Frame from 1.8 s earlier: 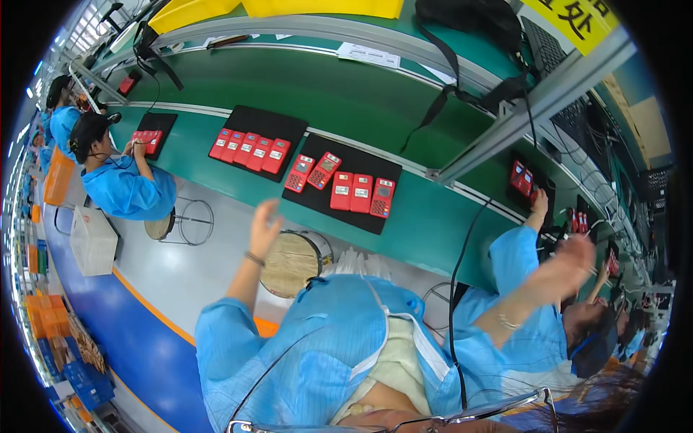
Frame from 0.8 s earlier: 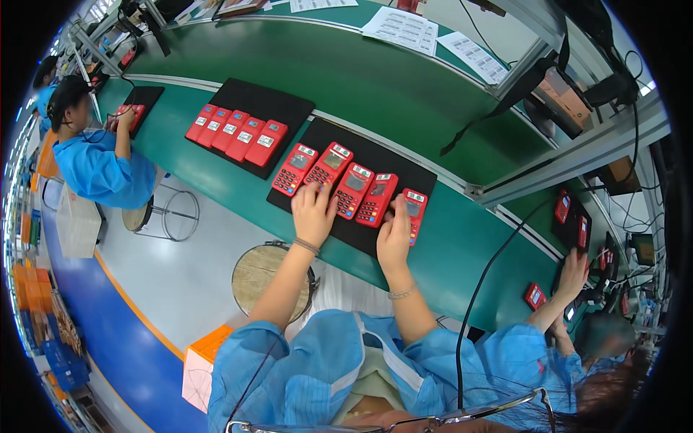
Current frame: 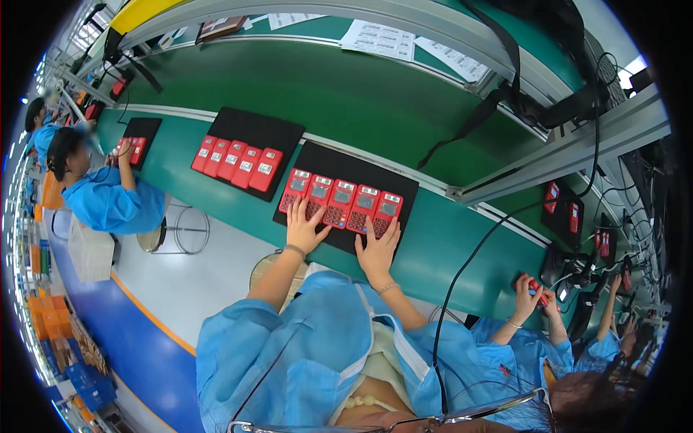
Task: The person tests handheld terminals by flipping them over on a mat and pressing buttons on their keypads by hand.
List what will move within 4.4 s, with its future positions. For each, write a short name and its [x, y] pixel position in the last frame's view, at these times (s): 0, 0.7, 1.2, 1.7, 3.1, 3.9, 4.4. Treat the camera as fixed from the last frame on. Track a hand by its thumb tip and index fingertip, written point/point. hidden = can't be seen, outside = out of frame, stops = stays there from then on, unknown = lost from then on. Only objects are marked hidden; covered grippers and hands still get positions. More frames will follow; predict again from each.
left hand: [328, 228]/[325, 207] [330, 229]/[329, 203] [327, 233]/[328, 205] [325, 232]/[327, 205] [324, 231]/[327, 204] [323, 231]/[325, 204] [278, 186]/[267, 168]
right hand: [358, 237]/[369, 217] [364, 233]/[378, 216] [364, 236]/[378, 218] [363, 237]/[378, 217] [364, 236]/[378, 217] [348, 233]/[360, 214] [344, 225]/[356, 213]

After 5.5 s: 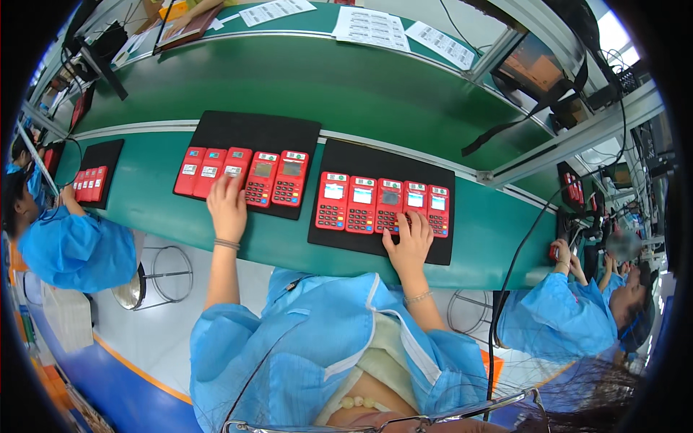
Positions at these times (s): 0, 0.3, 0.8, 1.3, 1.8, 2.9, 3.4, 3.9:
left hand: [241, 192]/[237, 176] [226, 193]/[219, 175] [210, 195]/[210, 173] [189, 186]/[187, 175] [162, 177]/[167, 174] [340, 239]/[342, 214] [340, 239]/[342, 214] [251, 212]/[245, 181]
right hand: [386, 232]/[400, 216] [384, 230]/[397, 215] [384, 232]/[398, 216] [392, 234]/[401, 218] [408, 242]/[421, 220] [356, 243]/[371, 217] [354, 243]/[371, 216] [274, 221]/[276, 191]

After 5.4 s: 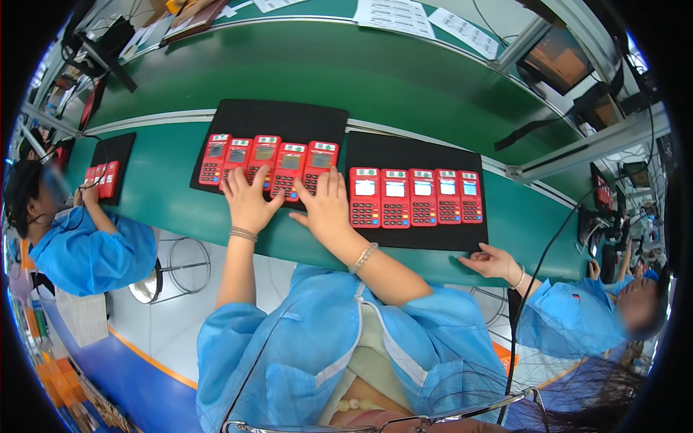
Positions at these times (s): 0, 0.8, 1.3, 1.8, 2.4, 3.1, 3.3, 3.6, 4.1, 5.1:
left hand: [279, 194]/[264, 166] [256, 183]/[246, 161] [269, 188]/[257, 164] [233, 177]/[224, 160] [231, 172]/[222, 160] [220, 167]/[211, 156] [218, 170]/[209, 161] [233, 170]/[222, 159] [236, 174]/[223, 162] [291, 203]/[276, 172]
right hand: [292, 216]/[297, 179] [270, 201]/[273, 170] [283, 205]/[284, 173] [289, 202]/[287, 174] [301, 201]/[302, 173] [449, 244]/[456, 237] [451, 244]/[458, 237] [462, 249]/[468, 242] [464, 246]/[470, 237] [300, 215]/[306, 181]

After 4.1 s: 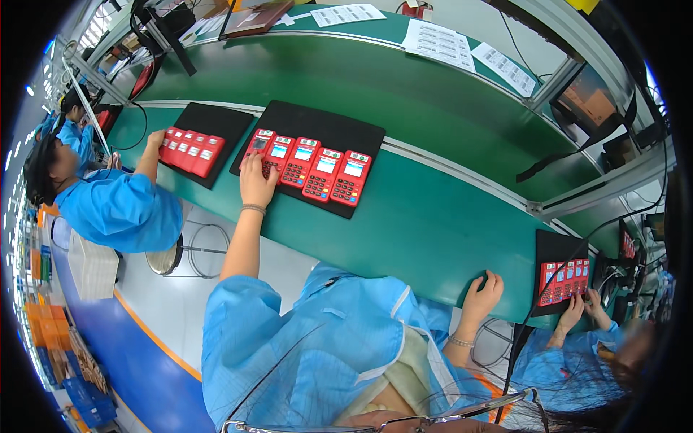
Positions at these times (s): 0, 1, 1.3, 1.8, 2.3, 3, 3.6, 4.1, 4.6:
red handheld terminal: [257, 149] [257, 149] [257, 149] [266, 152] [347, 201] stops
red handheld terminal: [277, 159] [277, 159] [277, 159] [277, 159] [375, 213] stops
red handheld terminal: [300, 162] [300, 162] [300, 162] [300, 162] [404, 217] stops
red handheld terminal: [323, 174] [323, 174] [323, 174] [323, 174] [429, 233] stops
red handheld terminal: [351, 179] [351, 179] [351, 179] [366, 176] [456, 236] stops
black mat: [310, 156] [310, 156] [310, 156] [321, 153] [402, 201] stops
left hand: [273, 168]/[262, 155] [320, 206]/[311, 173] [322, 205]/[312, 172] [270, 164]/[253, 154] [349, 214]/[330, 199] [378, 238]/[381, 214] [410, 267]/[425, 257] [400, 269]/[417, 255] [355, 248]/[372, 234]
right hand: [480, 278]/[487, 270] [326, 219]/[337, 187] [329, 218]/[341, 185] [350, 218]/[369, 183] [451, 260]/[474, 246] [447, 280]/[457, 263] [446, 275]/[453, 263] [438, 283]/[449, 263] [398, 261]/[403, 243]

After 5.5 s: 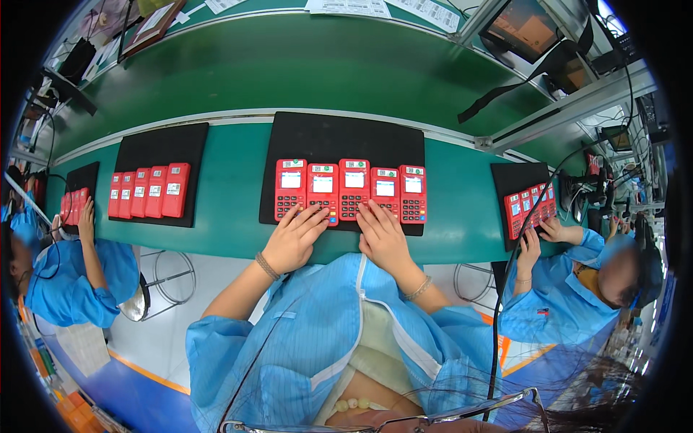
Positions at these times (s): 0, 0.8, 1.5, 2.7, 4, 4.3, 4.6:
red handheld terminal: [115, 195] [115, 195] [115, 195] [118, 187] [211, 196] [210, 198] [203, 196]
red handheld terminal: [127, 195] [127, 195] [127, 195] [129, 189] [236, 201] stops
red handheld terminal: [141, 193] [141, 193] [141, 193] [141, 188] [265, 202] stops
red handheld terminal: [156, 192] [156, 192] [156, 192] [155, 186] [296, 204] stops
red handheld terminal: [175, 189] [175, 189] [175, 189] [171, 182] [329, 207] [329, 205] [333, 201]
black mat: [158, 175] [158, 175] [158, 175] [159, 168] [273, 185] stops
left hand: [308, 240]/[326, 223] [284, 234]/[293, 216] [225, 196]/[202, 175] [117, 182]/[114, 192] [225, 224]/[206, 190] [220, 228]/[211, 198] [192, 214]/[190, 200]
right hand: [363, 235]/[359, 216] [304, 232]/[298, 215] [388, 232]/[393, 217] [379, 236]/[393, 218] [320, 249]/[321, 215] [310, 238]/[317, 202] [314, 235]/[318, 206]

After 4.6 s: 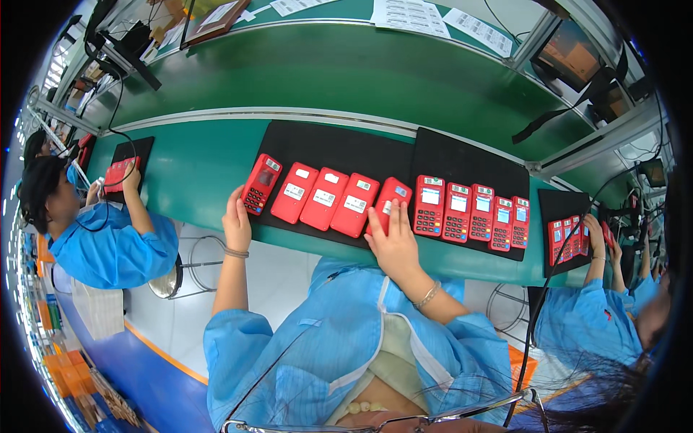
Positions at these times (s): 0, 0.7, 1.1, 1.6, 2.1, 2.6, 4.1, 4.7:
red handheld terminal: [260, 184] [260, 183] [260, 183] [259, 182] [272, 170] stops
red handheld terminal: [295, 193] [294, 188] [290, 179] [290, 179] [298, 176] stops
red handheld terminal: [324, 198] [324, 198] [327, 195] [326, 183] stops
red handheld terminal: [355, 205] [360, 195] [370, 190] [368, 193] [357, 184] stops
red handheld terminal: [390, 206] [396, 196] [396, 196] [399, 193] [389, 182] stops
left hand: [246, 200]/[245, 186] [293, 217]/[289, 195] [320, 221]/[315, 197] [301, 206]/[289, 184] [304, 209]/[298, 178] [311, 214]/[300, 183] [314, 212]/[303, 181] [325, 207]/[313, 179]
right hand: [366, 237]/[374, 209] [328, 231]/[337, 198] [353, 224]/[351, 201] [367, 217]/[379, 187] [360, 220]/[366, 187] [355, 222]/[367, 192] [360, 218]/[367, 192] [371, 216]/[378, 187]

